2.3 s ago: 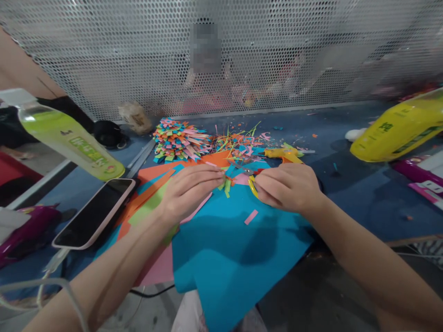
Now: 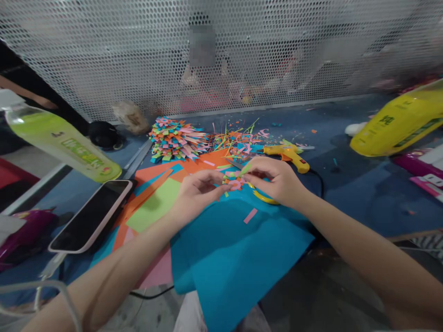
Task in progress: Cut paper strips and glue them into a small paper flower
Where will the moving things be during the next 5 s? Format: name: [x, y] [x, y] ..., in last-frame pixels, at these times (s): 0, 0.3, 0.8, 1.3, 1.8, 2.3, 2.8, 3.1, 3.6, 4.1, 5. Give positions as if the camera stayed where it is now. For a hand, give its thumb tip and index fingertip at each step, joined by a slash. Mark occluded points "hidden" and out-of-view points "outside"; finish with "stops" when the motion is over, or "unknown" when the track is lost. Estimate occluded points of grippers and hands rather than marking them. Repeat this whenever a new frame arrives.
small multicolored paper flower: [234, 181] [234, 181] [234, 181] [232, 179] [234, 188] [235, 189] [237, 188] [237, 186] [223, 182] [218, 182] [218, 181]
yellow hot glue gun: [287, 153] [287, 153] [287, 153] [287, 153] [287, 153] [287, 153] [287, 153] [287, 153] [283, 150] [283, 147] [276, 130]
left hand: [230, 188]/[224, 186] [230, 187]/[224, 186] [231, 188]/[223, 184] [225, 186]/[222, 179] [220, 199]/[230, 193] [222, 199]/[233, 195] [220, 199]/[231, 192] [219, 197]/[229, 190] [219, 186]/[225, 179] [216, 185]/[219, 178] [210, 181]/[216, 176]
right hand: [243, 177]/[242, 179] [243, 177]/[241, 180] [241, 179]/[241, 181] [243, 179]/[241, 178] [237, 185]/[237, 198] [236, 189]/[240, 197] [237, 186]/[241, 197] [239, 179]/[239, 192] [281, 151]/[302, 147] [281, 152]/[290, 155] [271, 151]/[285, 128]

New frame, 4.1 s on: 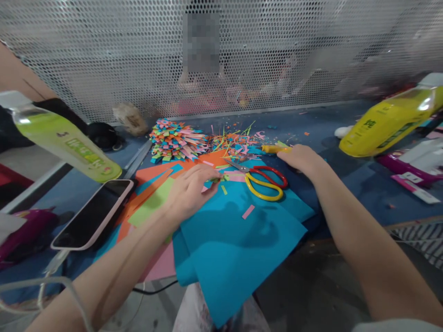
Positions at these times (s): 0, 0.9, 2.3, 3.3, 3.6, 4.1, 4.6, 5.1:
small multicolored paper flower: [219, 180] [219, 178] [217, 174] [216, 172] [217, 172] [217, 172] [211, 167] [207, 160]
yellow hot glue gun: [278, 148] [271, 132] [259, 138] [259, 138] [259, 138] [258, 138] [259, 139] [281, 135]
left hand: [216, 183]/[219, 176] [212, 178]/[217, 173] [207, 173]/[215, 171] [206, 172]/[213, 169] [205, 172]/[213, 169] [206, 172]/[213, 169] [202, 166]/[208, 163] [211, 164]/[193, 153]
right hand: [277, 153]/[285, 155] [267, 151]/[279, 130] [264, 157]/[269, 134] [264, 156]/[270, 136] [265, 158]/[271, 135] [265, 155]/[270, 136] [266, 158]/[270, 137] [279, 146]/[291, 138]

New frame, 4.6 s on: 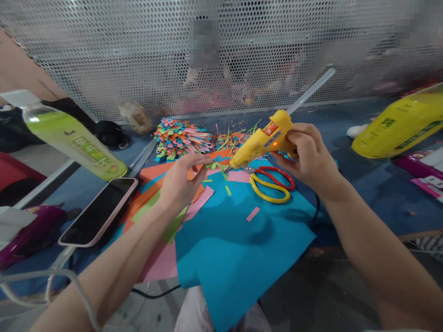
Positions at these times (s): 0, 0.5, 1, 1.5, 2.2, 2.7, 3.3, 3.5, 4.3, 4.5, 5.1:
small multicolored paper flower: [215, 167] [211, 160] [221, 168] [229, 172] [229, 176] [229, 176] [230, 176] [231, 174] [235, 178] stops
yellow hot glue gun: [266, 139] [289, 135] [280, 150] [290, 153] stops
left hand: [206, 167]/[211, 163] [214, 164]/[197, 153] [222, 170]/[209, 160] [232, 175]/[217, 164] [222, 182]/[226, 176] [221, 181]/[225, 177] [222, 183]/[226, 178] [227, 182]/[216, 164] [233, 185]/[220, 165] stops
right hand: [272, 159]/[278, 137] [286, 146]/[299, 137] [267, 150]/[266, 144] [244, 172]/[239, 157] [244, 181]/[233, 166] [244, 186]/[234, 169] [243, 187]/[231, 170] [246, 179]/[236, 164] [246, 176]/[242, 165] stops

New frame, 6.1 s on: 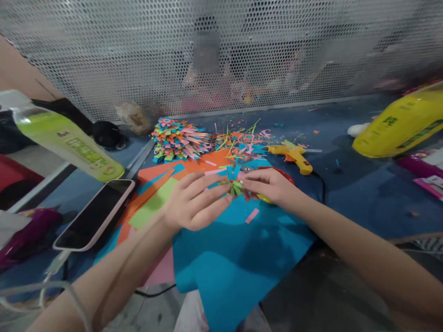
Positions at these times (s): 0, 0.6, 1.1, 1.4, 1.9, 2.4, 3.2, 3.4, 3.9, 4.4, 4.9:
small multicolored paper flower: [235, 186] [238, 191] [242, 192] [242, 192] [230, 176] [235, 182] [235, 182] [235, 182] [247, 202] [244, 197] [217, 164]
left hand: [221, 201]/[229, 202] [227, 207]/[231, 209] [224, 200]/[237, 200] [223, 200]/[236, 200] [230, 182]/[216, 160] [235, 186]/[225, 164] [234, 187]/[225, 166] [235, 186]/[225, 166] [242, 204]/[234, 164] [238, 196]/[231, 161] [215, 166]/[206, 152]
right hand: [238, 182]/[239, 194] [238, 188]/[245, 197] [239, 190]/[247, 197] [238, 191]/[245, 196] [252, 164]/[253, 174] [243, 177]/[241, 182] [245, 175]/[242, 179] [243, 177]/[241, 179] [240, 184]/[231, 178] [242, 183]/[241, 180] [249, 194]/[246, 191]

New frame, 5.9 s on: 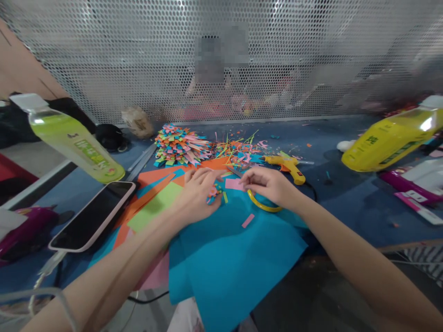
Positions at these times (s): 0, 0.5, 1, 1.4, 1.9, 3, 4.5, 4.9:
small multicolored paper flower: [214, 194] [225, 197] [218, 194] [214, 196] [219, 193] [218, 197] stops
left hand: [219, 193]/[226, 176] [236, 200]/[241, 186] [231, 193]/[236, 184] [234, 193]/[227, 162] [232, 189]/[221, 161] [234, 194]/[233, 181] [235, 199]/[229, 159] [240, 195]/[220, 155]
right hand: [244, 187]/[242, 185] [233, 197]/[230, 186] [237, 190]/[234, 182] [235, 192]/[232, 182] [237, 186]/[232, 183] [235, 197]/[228, 186] [241, 184]/[238, 185] [234, 186]/[228, 187]

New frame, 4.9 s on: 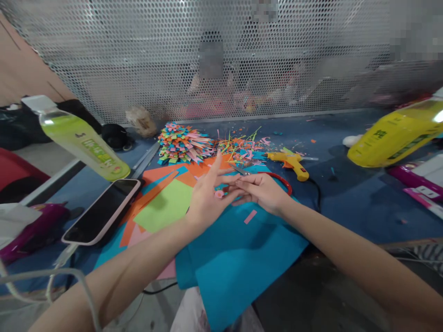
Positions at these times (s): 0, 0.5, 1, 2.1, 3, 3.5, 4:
small multicolored paper flower: [220, 194] [217, 192] [219, 195] [219, 193] [232, 190] stops
left hand: [242, 191]/[221, 152] [233, 183]/[224, 151] [231, 179]/[203, 141] [223, 194]/[222, 168] [231, 188]/[225, 169] [234, 187]/[226, 170] [235, 188]/[227, 171]
right hand: [236, 182]/[229, 183] [236, 182]/[229, 186] [241, 178]/[240, 175] [283, 141]/[271, 140] [241, 203]/[239, 206] [242, 186]/[240, 183] [241, 186]/[240, 186]

